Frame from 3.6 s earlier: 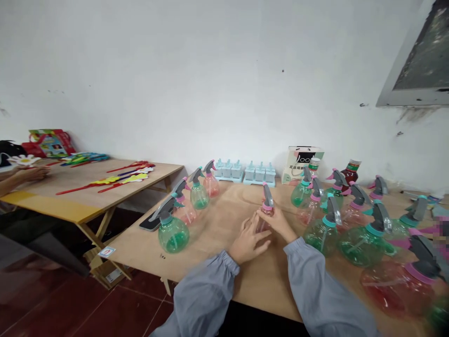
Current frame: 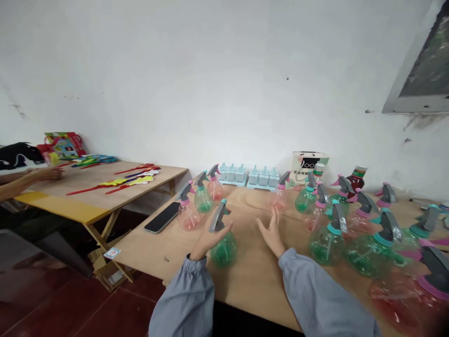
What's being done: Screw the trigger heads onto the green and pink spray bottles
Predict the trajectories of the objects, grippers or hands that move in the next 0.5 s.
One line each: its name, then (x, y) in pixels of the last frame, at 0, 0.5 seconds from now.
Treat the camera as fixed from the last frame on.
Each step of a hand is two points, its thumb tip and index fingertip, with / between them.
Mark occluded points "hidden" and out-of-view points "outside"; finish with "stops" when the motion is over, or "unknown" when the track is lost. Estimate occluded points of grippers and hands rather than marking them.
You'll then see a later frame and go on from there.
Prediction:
green spray bottle with grey trigger: (222, 242) (238, 254)
left hand: (231, 220)/(228, 213) (236, 221)/(237, 223)
right hand: (261, 220)/(272, 208) (272, 299)/(270, 267)

